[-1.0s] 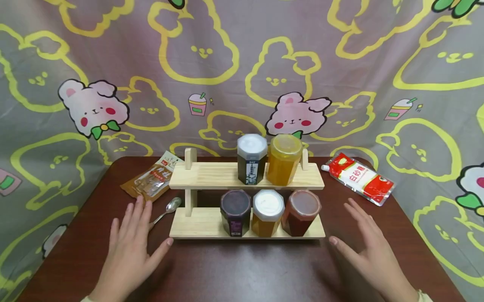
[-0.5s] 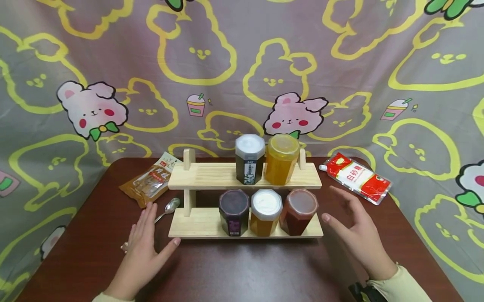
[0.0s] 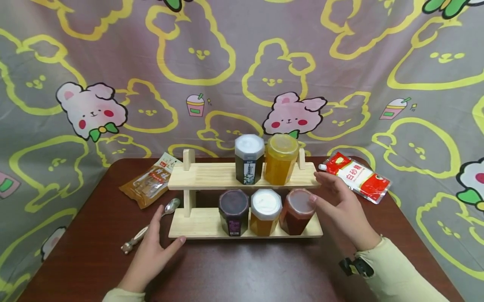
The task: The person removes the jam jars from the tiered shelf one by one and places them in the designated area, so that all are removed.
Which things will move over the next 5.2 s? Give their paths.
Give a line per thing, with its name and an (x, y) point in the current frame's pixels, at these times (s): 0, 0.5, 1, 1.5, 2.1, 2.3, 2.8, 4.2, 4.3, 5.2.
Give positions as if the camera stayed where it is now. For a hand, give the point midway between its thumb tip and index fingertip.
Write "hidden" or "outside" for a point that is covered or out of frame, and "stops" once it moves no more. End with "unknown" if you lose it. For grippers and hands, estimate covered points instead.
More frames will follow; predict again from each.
yellow jam jar with yellowish lid: (281, 159) (281, 159) (281, 159) (281, 160) (284, 161) (287, 162) (294, 165) (319, 162) (321, 162) (339, 164)
left hand: (172, 221) (178, 221) (183, 219) stops
right hand: (313, 185) (303, 173) (290, 165) (279, 165) (280, 168) (283, 169) (289, 169) (313, 165) (315, 165) (333, 167)

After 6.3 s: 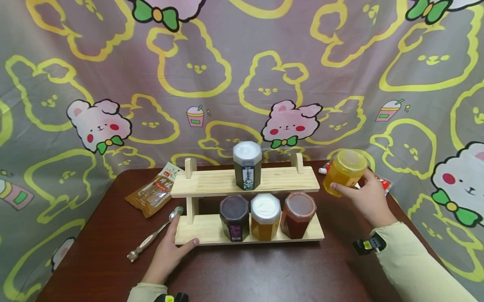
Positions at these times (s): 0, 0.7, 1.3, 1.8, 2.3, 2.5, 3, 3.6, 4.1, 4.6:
yellow jam jar with yellowish lid: (345, 172) (347, 181) (348, 185) (347, 189) (346, 191) (347, 192) (345, 188) (343, 185) stops
right hand: (340, 174) (344, 182) (345, 187) (344, 190) stops

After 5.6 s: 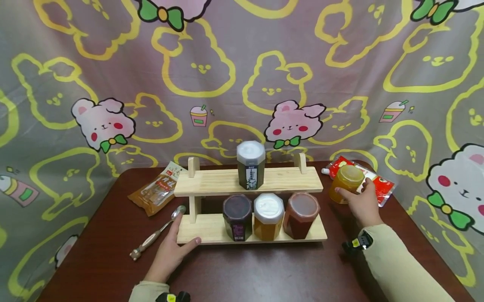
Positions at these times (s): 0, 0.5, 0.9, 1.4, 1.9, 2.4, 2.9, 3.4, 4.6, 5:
dark jam jar with white lid: (251, 165) (251, 165) (251, 165) (251, 165) (251, 165) (251, 165) (252, 166) (252, 165) (273, 155) (291, 150)
right hand: (353, 182) (358, 170) (342, 162) (313, 160) (281, 162) (257, 161) (249, 162) (247, 163) (270, 151) (287, 146)

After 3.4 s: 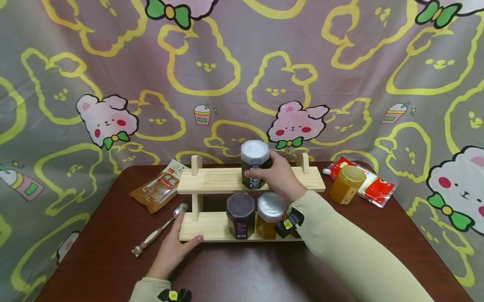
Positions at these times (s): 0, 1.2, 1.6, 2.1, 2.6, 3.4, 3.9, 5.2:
dark jam jar with white lid: (255, 164) (276, 155) (295, 150) (316, 151) (336, 158) (348, 175) (348, 182) (357, 195)
right hand: (251, 162) (274, 151) (292, 145) (313, 143) (333, 150) (346, 171) (346, 177) (357, 189)

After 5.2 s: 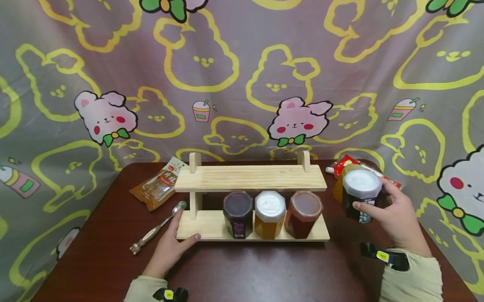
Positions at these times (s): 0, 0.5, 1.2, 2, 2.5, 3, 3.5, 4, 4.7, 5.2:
dark jam jar with white lid: (360, 195) (368, 200) (370, 205) (376, 202) (377, 198) (377, 197) (379, 193) stops
right hand: (361, 189) (369, 193) (372, 197) (380, 197) (382, 197) (382, 195) (395, 185) (385, 178) (338, 189) (317, 200)

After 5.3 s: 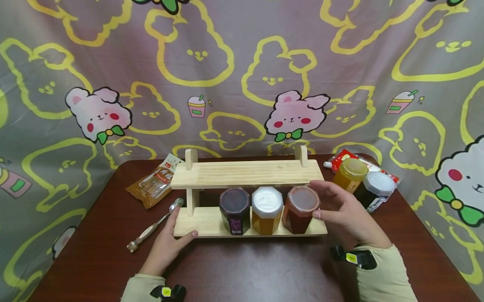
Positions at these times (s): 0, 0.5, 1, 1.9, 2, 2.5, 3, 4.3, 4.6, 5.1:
red jam jar: (300, 210) (301, 210) (302, 210) (324, 201) (327, 200) (338, 195) (340, 189) (342, 185) (339, 186) (335, 189)
right hand: (311, 198) (298, 207) (298, 208) (321, 198) (323, 198) (335, 192) (337, 184) (341, 184) (338, 186) (333, 190)

